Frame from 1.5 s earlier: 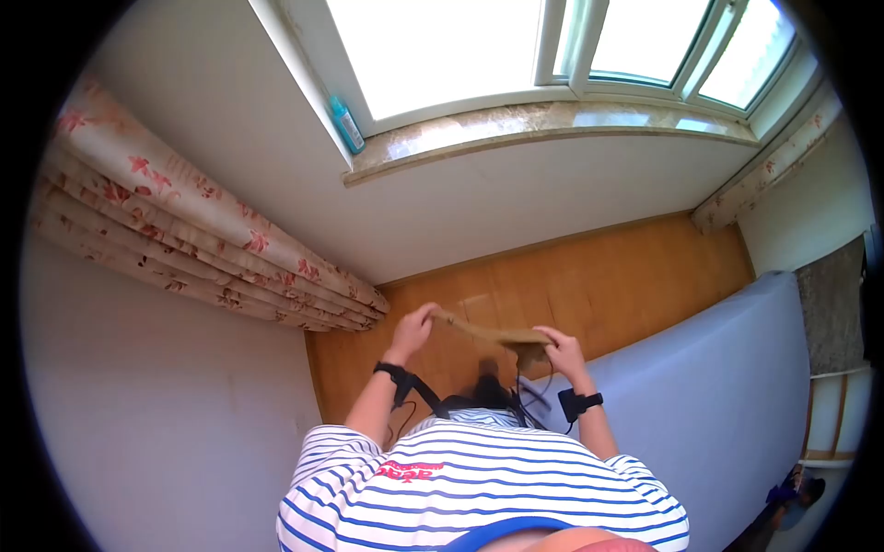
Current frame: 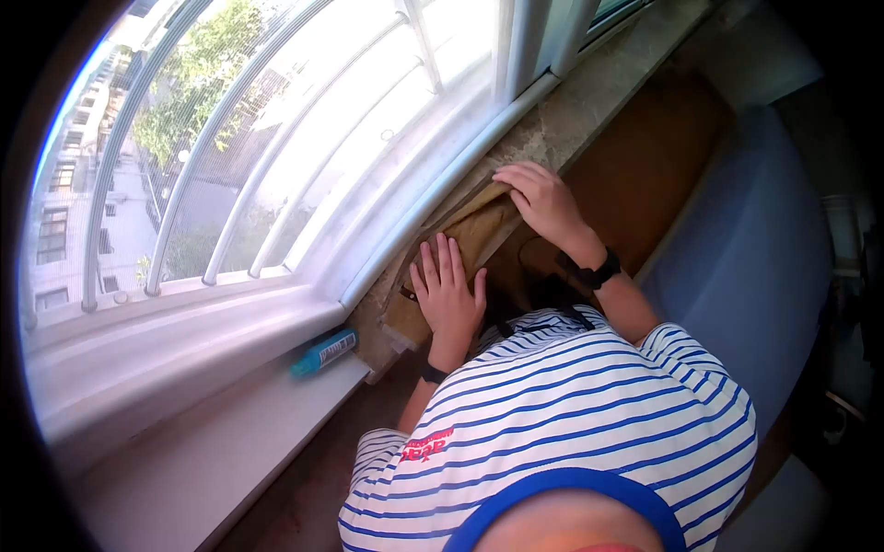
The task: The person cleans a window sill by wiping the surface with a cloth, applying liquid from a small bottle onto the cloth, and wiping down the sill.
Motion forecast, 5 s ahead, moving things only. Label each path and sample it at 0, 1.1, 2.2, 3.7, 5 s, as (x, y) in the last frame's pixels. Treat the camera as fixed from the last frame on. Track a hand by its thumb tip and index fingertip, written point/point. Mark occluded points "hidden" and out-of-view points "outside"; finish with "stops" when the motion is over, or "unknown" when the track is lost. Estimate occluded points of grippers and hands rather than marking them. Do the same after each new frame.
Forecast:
olive-brown cloth with dark stripe: (464, 237) (619, 77) (668, 29) outside (675, 7)
left hand: (480, 271)/(454, 240) (628, 100)/(604, 72) (664, 35)/(649, 19) outside (682, 20)/(674, 7)
right hand: (510, 192)/(498, 180) (631, 78)/(615, 57) (683, 36)/(675, 27) outside (680, 7)/outside

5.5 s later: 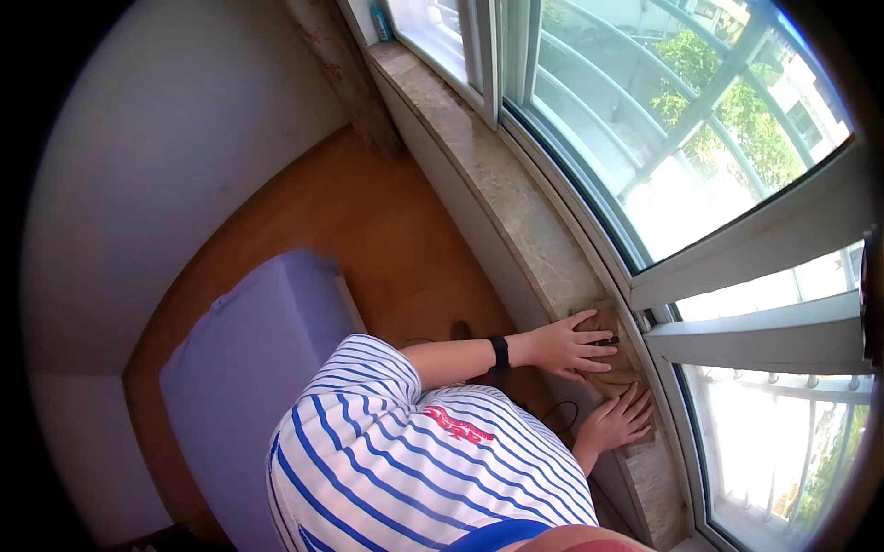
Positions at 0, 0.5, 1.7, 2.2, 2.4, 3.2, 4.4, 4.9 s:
olive-brown cloth with dark stripe: (617, 375) (515, 226) (436, 92) (414, 92) (384, 63) (369, 42) (384, 46) (378, 34)
left hand: (583, 381)/(607, 368) (483, 231)/(502, 217) (394, 109)/(409, 111) (380, 89)/(389, 88) (365, 67)/(373, 62) (340, 43)/(347, 36) (377, 33)/(385, 28) (362, 20)/(366, 16)
right hand: (619, 396)/(639, 382) (521, 257)/(544, 228) (442, 109)/(454, 86) (420, 112)/(439, 98) (386, 72)/(402, 55) (375, 61)/(386, 46) (405, 60)/(414, 53) (391, 60)/(401, 49)

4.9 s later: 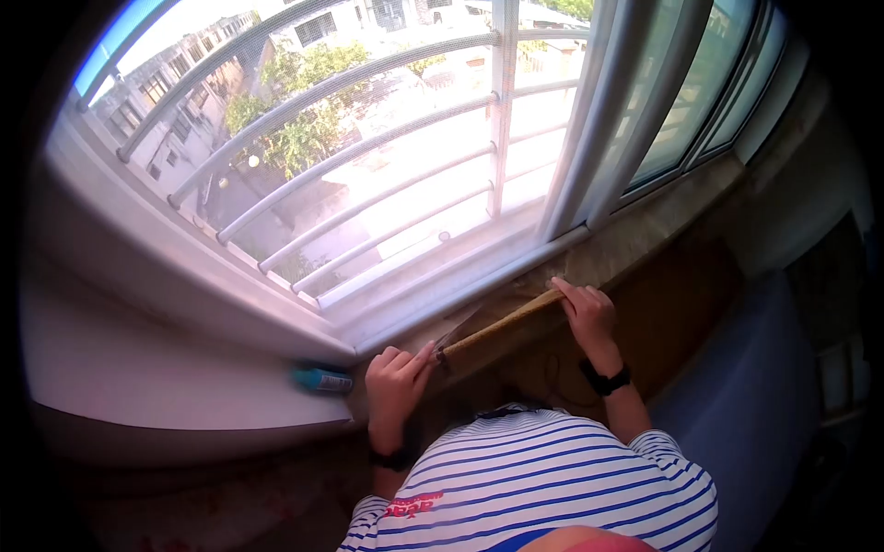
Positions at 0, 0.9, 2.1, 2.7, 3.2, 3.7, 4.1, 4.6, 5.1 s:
olive-brown cloth with dark stripe: (497, 326) (501, 340) (515, 335) (500, 327) (495, 326) (494, 325) (497, 319) (507, 314) (459, 342)
left hand: (432, 364)/(426, 356) (423, 388)/(418, 383) (451, 393)/(448, 387) (492, 345)/(490, 321) (475, 356)/(469, 327) (429, 346)/(433, 338) (482, 345)/(487, 332) (495, 344)/(500, 317) (453, 366)/(457, 341)
right hand: (558, 301)/(553, 285) (566, 305)/(566, 305) (590, 319)/(588, 311) (495, 317)/(493, 300) (495, 327)/(491, 304) (531, 297)/(539, 272) (512, 306)/(505, 298) (513, 307)/(507, 295) (465, 333)/(486, 304)

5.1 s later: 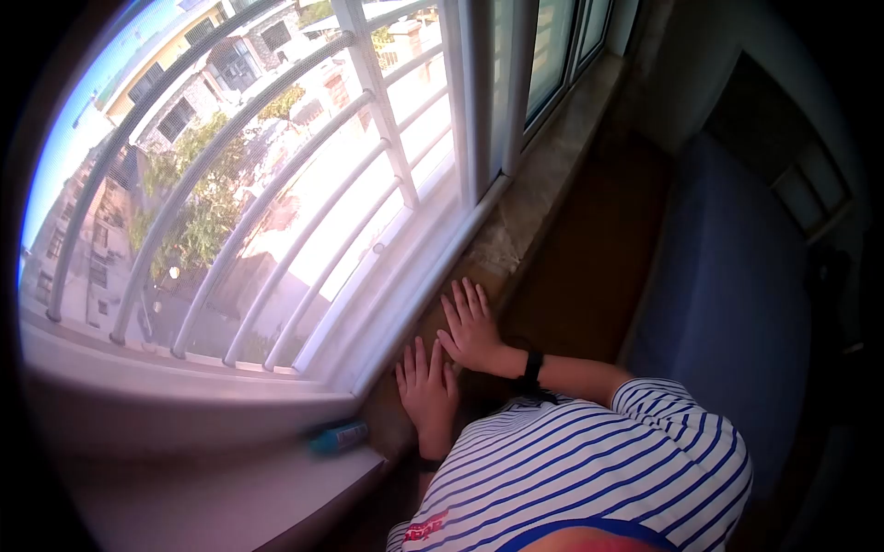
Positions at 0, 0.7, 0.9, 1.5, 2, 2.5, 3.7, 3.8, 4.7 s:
olive-brown cloth with dark stripe: (439, 341) (446, 341) (453, 316) (542, 183) (545, 164) (566, 126) (588, 96) (587, 103) (543, 191)
left hand: (445, 365)/(436, 340) (443, 370)/(430, 343) (465, 339)/(448, 317) (545, 201)/(529, 183) (547, 183)/(531, 169) (566, 137)/(552, 127) (600, 110)/(592, 97) (601, 118)/(593, 104) (565, 203)/(553, 193)
right hand: (440, 330)/(445, 294) (449, 341)/(444, 306) (474, 318)/(459, 292) (553, 182)/(540, 165) (567, 165)/(546, 148) (580, 125)/(561, 113) (603, 103)/(590, 93) (602, 110)/(588, 101) (562, 192)/(546, 183)

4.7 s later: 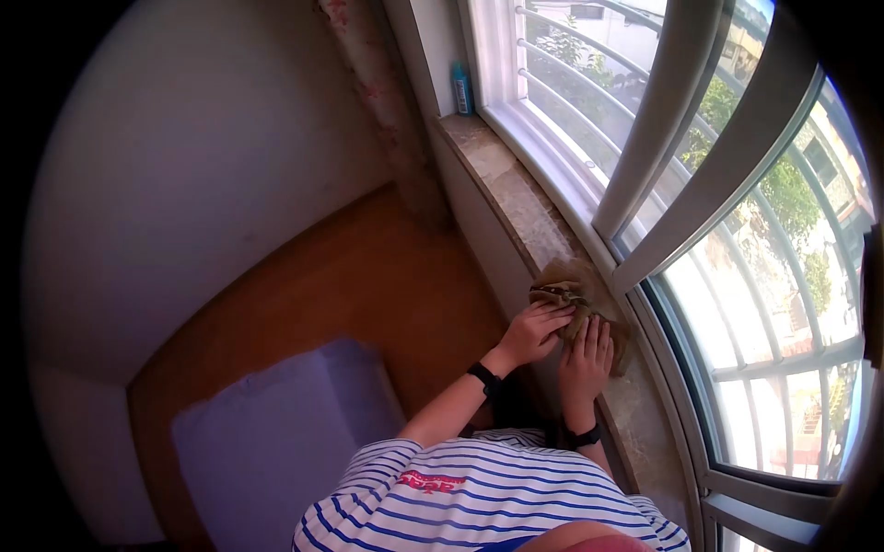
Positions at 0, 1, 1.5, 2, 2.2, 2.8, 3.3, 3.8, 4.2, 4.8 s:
olive-brown cloth with dark stripe: (579, 312) (497, 178) (471, 143) (492, 163) (486, 153) (483, 153) (537, 219) (611, 348) (623, 371) (660, 465)
left hand: (555, 335)/(570, 319) (477, 194)/(486, 180) (468, 141)/(481, 136) (463, 139)/(479, 138) (460, 134)/(476, 133) (454, 153)/(473, 141) (523, 220)/(541, 198) (590, 346)/(612, 324) (604, 365)/(628, 345) (646, 460)/(668, 440)
right hand: (570, 344)/(587, 321) (491, 199)/(501, 174) (475, 157)/(465, 136) (510, 214)/(512, 192) (486, 188)/(496, 165) (479, 176)/(493, 158) (528, 238)/(549, 220) (600, 367)/(624, 355) (613, 392)/(638, 378) (647, 488)/(666, 472)

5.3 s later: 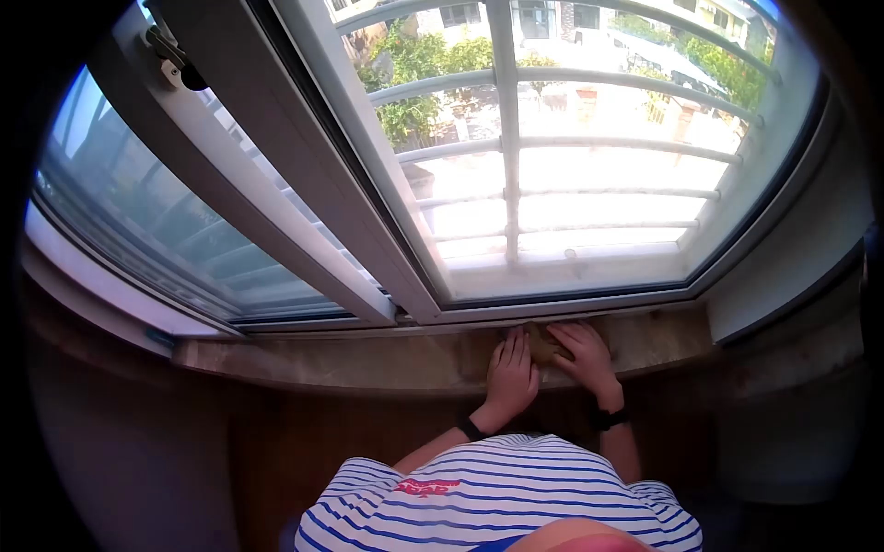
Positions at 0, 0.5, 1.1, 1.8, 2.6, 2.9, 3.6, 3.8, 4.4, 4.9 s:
olive-brown cloth with dark stripe: (540, 349) (597, 343) (536, 366) (357, 384) (263, 373) (232, 368) (186, 359) (193, 359) (169, 346) (181, 362)
left hand: (533, 365)/(526, 336) (570, 369)/(575, 340) (534, 380)/(532, 355) (348, 394)/(348, 383) (248, 385)/(251, 375) (223, 378)/(224, 370) (183, 368)/(182, 360) (182, 357)/(180, 351) (157, 339)/(155, 337) (170, 371)/(170, 368)
right hand: (554, 358)/(553, 328) (645, 349)/(640, 319) (550, 373)/(530, 349) (373, 403)/(346, 376) (292, 390)/(272, 368) (249, 384)/(232, 363) (190, 366)/(187, 350) (207, 354)/(207, 343) (186, 339)/(183, 331) (199, 382)/(196, 375)

